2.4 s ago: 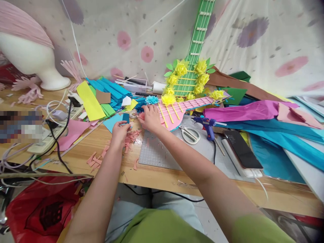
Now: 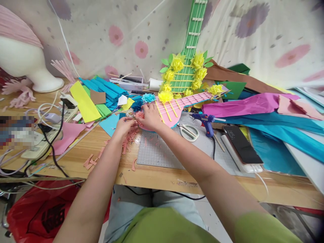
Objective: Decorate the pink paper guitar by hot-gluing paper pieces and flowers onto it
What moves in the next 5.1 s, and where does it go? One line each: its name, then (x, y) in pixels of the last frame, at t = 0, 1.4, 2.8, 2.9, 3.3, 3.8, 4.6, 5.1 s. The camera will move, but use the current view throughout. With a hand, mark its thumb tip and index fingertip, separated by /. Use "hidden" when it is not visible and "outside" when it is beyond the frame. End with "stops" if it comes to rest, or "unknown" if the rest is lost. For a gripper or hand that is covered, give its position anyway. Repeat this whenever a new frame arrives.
small pink paper petal: hidden hidden (167, 123) (167, 122) (168, 122) (168, 122) (183, 115) (187, 112)
left hand: (137, 121)/(132, 118) (130, 111)/(129, 112) (166, 123)/(158, 119) (167, 122)/(158, 118) (166, 122)/(157, 117) (165, 121)/(157, 117) (163, 121)/(161, 117) (162, 121)/(161, 116)
right hand: (137, 116)/(141, 109) (172, 117)/(172, 114) (169, 123)/(168, 119) (168, 123)/(168, 118) (169, 122)/(171, 117) (169, 121)/(170, 117) (183, 114)/(184, 113) (190, 112)/(191, 112)

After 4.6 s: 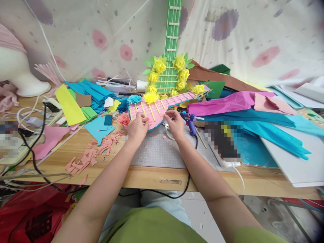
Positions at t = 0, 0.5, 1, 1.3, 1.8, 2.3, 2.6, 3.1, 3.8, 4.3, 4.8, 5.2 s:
blue hot glue gun: (190, 120) (190, 120) (190, 120) (190, 120) (190, 120) (190, 120) (188, 118) (205, 111) (175, 124) stops
small pink paper petal: (165, 115) (168, 112) (158, 124) (158, 124) (160, 127) (159, 127) (158, 127) (152, 125) stops
left hand: (147, 122)/(145, 118) (145, 122)/(145, 117) (156, 126)/(158, 122) (159, 125)/(152, 120) (164, 127)/(154, 124) (163, 127)/(152, 124) (163, 127)/(151, 125) (156, 126)/(146, 124) (153, 126)/(144, 123) stops
right hand: (164, 114)/(166, 114) (171, 112)/(173, 112) (159, 124)/(160, 124) (159, 123)/(161, 125) (160, 129)/(162, 130) (191, 129)/(196, 131) (182, 121)/(186, 123) (195, 113)/(191, 116) (172, 128)/(174, 133) stops

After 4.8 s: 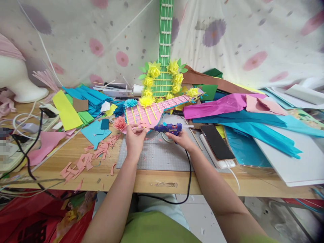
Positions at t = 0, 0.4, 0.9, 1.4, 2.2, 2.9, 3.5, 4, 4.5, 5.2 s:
blue hot glue gun: (169, 128) (169, 128) (170, 127) (170, 126) (179, 120) (180, 123) stops
small pink paper petal: (146, 128) (146, 128) (146, 127) (147, 127) (136, 119) (125, 124) (125, 122) (137, 125) (132, 126) (126, 129)
left hand: (148, 129)/(138, 126) (148, 129)/(138, 126) (148, 127)/(140, 124) (150, 128)/(141, 124) (140, 119)/(132, 118) (126, 124)/(118, 127) (125, 124)/(118, 126) (117, 124)/(108, 117) (122, 123)/(122, 115) (124, 128)/(125, 127)
right hand: (165, 134)/(168, 136) (165, 133)/(169, 136) (166, 132)/(170, 135) (165, 132)/(169, 134) (174, 122)/(181, 119) (131, 123)/(134, 123) (122, 122)/(127, 124) (137, 125)/(139, 119) (133, 129)/(134, 122) (129, 131)/(127, 130)

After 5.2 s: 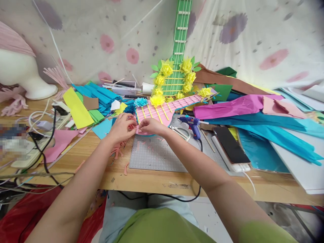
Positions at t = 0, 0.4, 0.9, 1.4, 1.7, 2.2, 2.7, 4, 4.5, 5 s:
left hand: (135, 128)/(136, 126) (133, 127)/(136, 125) (132, 126)/(134, 125) (133, 126)/(133, 125) (132, 128)/(134, 125) (134, 128)/(135, 123) (132, 127)/(135, 120) (152, 125)/(155, 126) (155, 122)/(154, 118) (155, 123)/(154, 117)
right hand: (141, 130)/(140, 129) (140, 130)/(138, 130) (140, 130)/(137, 128) (140, 130)/(139, 126) (139, 129)/(138, 126) (136, 126)/(137, 123) (136, 123)/(138, 122) (191, 132)/(200, 132) (187, 129)/(191, 125) (187, 128)/(190, 127)

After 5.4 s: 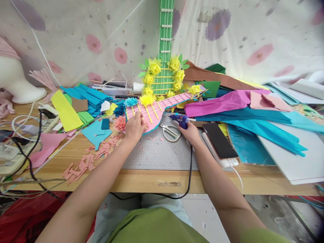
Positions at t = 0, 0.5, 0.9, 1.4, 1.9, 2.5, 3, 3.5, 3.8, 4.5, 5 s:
blue hot glue gun: (181, 120) (181, 120) (187, 117) (168, 126) (167, 126) (169, 125) (187, 118) (184, 121) stops
small pink paper petal: (145, 124) (145, 125) (140, 125) (144, 127) (144, 127) (145, 127) (138, 128) (132, 127) (139, 130) stops
left hand: (146, 124)/(143, 118) (145, 128)/(144, 123) (142, 127)/(138, 122) (145, 128)/(137, 126) (145, 128)/(138, 126) (147, 130)/(141, 126) (140, 128)/(134, 126) (134, 129)/(129, 120) (137, 132)/(139, 119) (135, 134)/(138, 118) (137, 127)/(135, 117)
right hand: (177, 126)/(181, 125) (177, 126)/(181, 125) (180, 121)/(181, 121) (164, 132)/(164, 132) (164, 132)/(164, 131) (165, 132)/(167, 132) (181, 120)/(184, 121) (194, 113)/(210, 105) (145, 124)/(145, 116) (138, 135)/(135, 124) (142, 130)/(142, 122)

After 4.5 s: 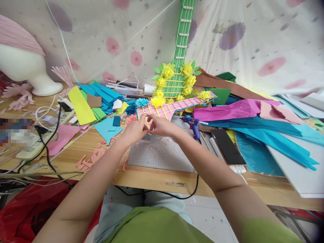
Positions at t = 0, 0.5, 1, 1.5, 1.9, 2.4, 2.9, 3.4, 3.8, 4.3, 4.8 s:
small pink paper petal: (149, 126) (151, 127) (155, 123) (155, 112) (148, 113) (148, 117) (142, 120) (140, 121) (137, 123) stops
left hand: (146, 132)/(150, 117) (149, 126)/(147, 117) (149, 135)/(150, 123) (124, 120)/(123, 121) (127, 114)/(125, 115) (137, 123)/(138, 116) (134, 121)/(137, 120) (134, 121)/(135, 122) stops
right hand: (149, 133)/(147, 123) (154, 129)/(154, 122) (155, 125)/(158, 118) (155, 113)/(159, 108) (147, 113)/(150, 109) (148, 117)/(149, 114) (145, 122)/(141, 119) (143, 122)/(142, 121) (139, 122)/(140, 120) stops

